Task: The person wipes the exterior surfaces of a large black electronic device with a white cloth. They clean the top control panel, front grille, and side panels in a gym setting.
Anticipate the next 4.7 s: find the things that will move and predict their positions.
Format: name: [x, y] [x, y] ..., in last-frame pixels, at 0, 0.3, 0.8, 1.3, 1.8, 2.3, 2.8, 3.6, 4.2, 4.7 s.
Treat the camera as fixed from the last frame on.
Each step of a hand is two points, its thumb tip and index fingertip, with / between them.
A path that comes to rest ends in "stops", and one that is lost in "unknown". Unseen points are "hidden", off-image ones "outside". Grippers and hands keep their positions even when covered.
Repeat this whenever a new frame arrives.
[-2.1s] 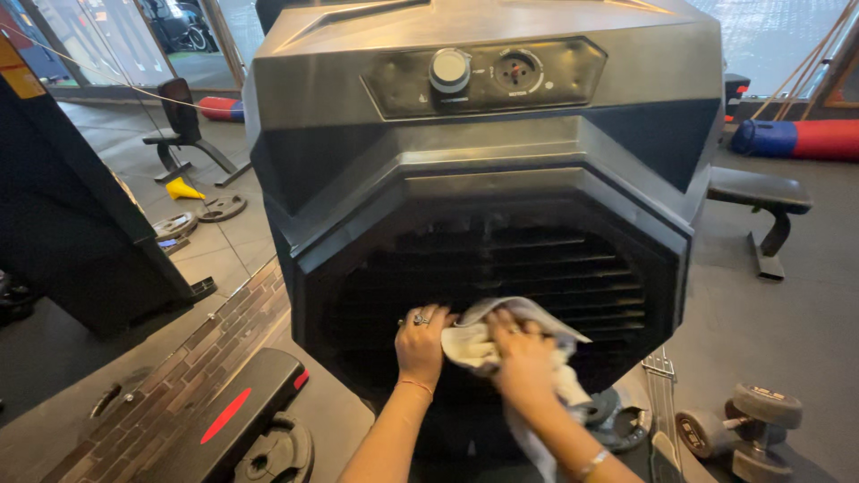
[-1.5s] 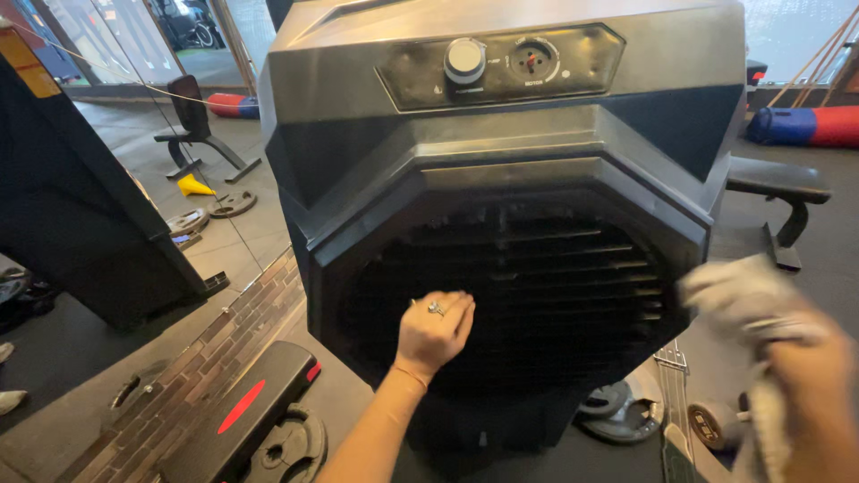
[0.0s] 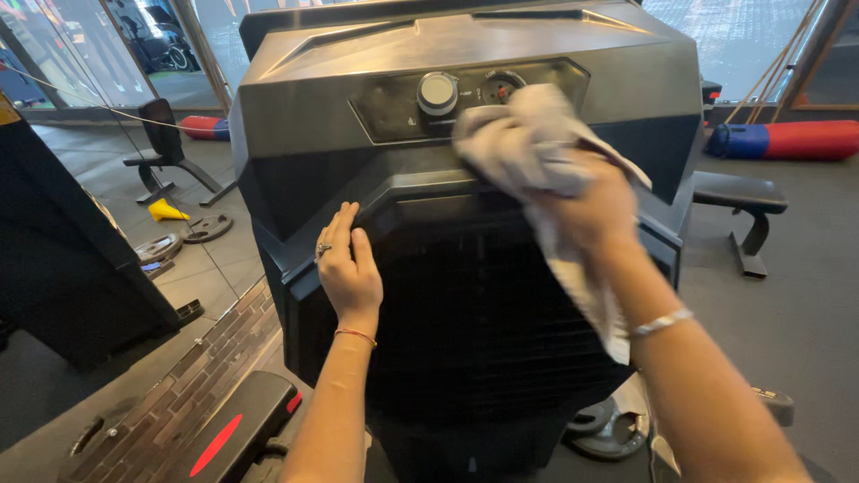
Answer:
white cleaning cloth: [534, 150] [678, 212] [369, 191] [342, 219] [348, 186] [294, 351] [287, 265] [425, 152] [276, 273] [330, 201]
left hand: [356, 228]/[354, 206] [356, 230]/[352, 205] [330, 235]/[305, 211] [423, 211]/[376, 175] [440, 222]/[409, 178] [280, 312]/[275, 310] [309, 253]/[287, 244] [500, 195]/[481, 166] [302, 270]/[280, 263] [396, 204]/[366, 188]
right hand: [533, 200]/[546, 180] [637, 235]/[655, 224] [362, 234]/[365, 184] [437, 185]/[429, 170] [483, 162]/[496, 176] [484, 160]/[497, 177] [484, 161]/[497, 174] [533, 169]/[541, 167] [536, 178]/[539, 175] [539, 177]/[537, 168]

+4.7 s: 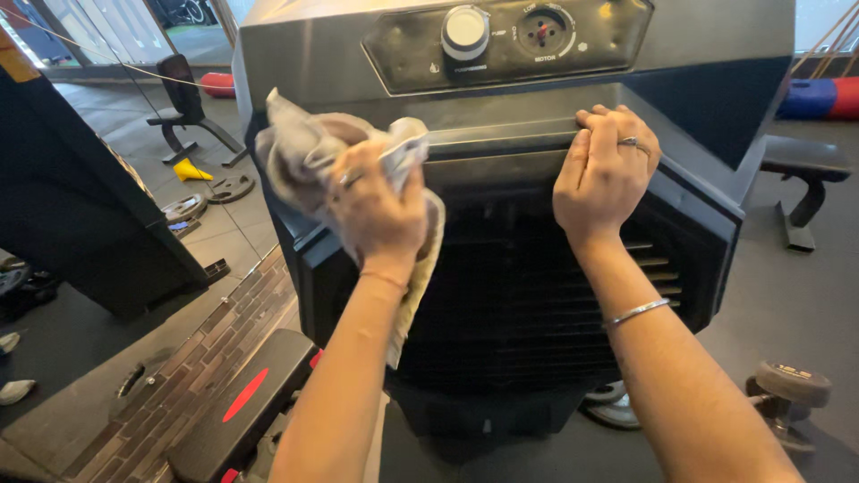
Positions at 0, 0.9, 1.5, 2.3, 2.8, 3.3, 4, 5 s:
white cleaning cloth: [342, 161] [595, 87] [358, 141] [524, 149] [720, 202] [562, 125] [516, 107] [589, 106]
left hand: [415, 165]/[382, 146] [667, 179]/[672, 127] [437, 151]/[398, 133] [454, 96]/[447, 110] [421, 166]/[420, 140] [415, 172]/[407, 140] [404, 169]/[383, 156] [391, 168]/[368, 151]
right hand: [585, 134]/[583, 123] [671, 190]/[690, 165] [458, 186]/[469, 150] [500, 206]/[530, 132] [725, 201]/[769, 207] [504, 158]/[593, 86] [470, 161]/[531, 109] [526, 137]/[607, 102]

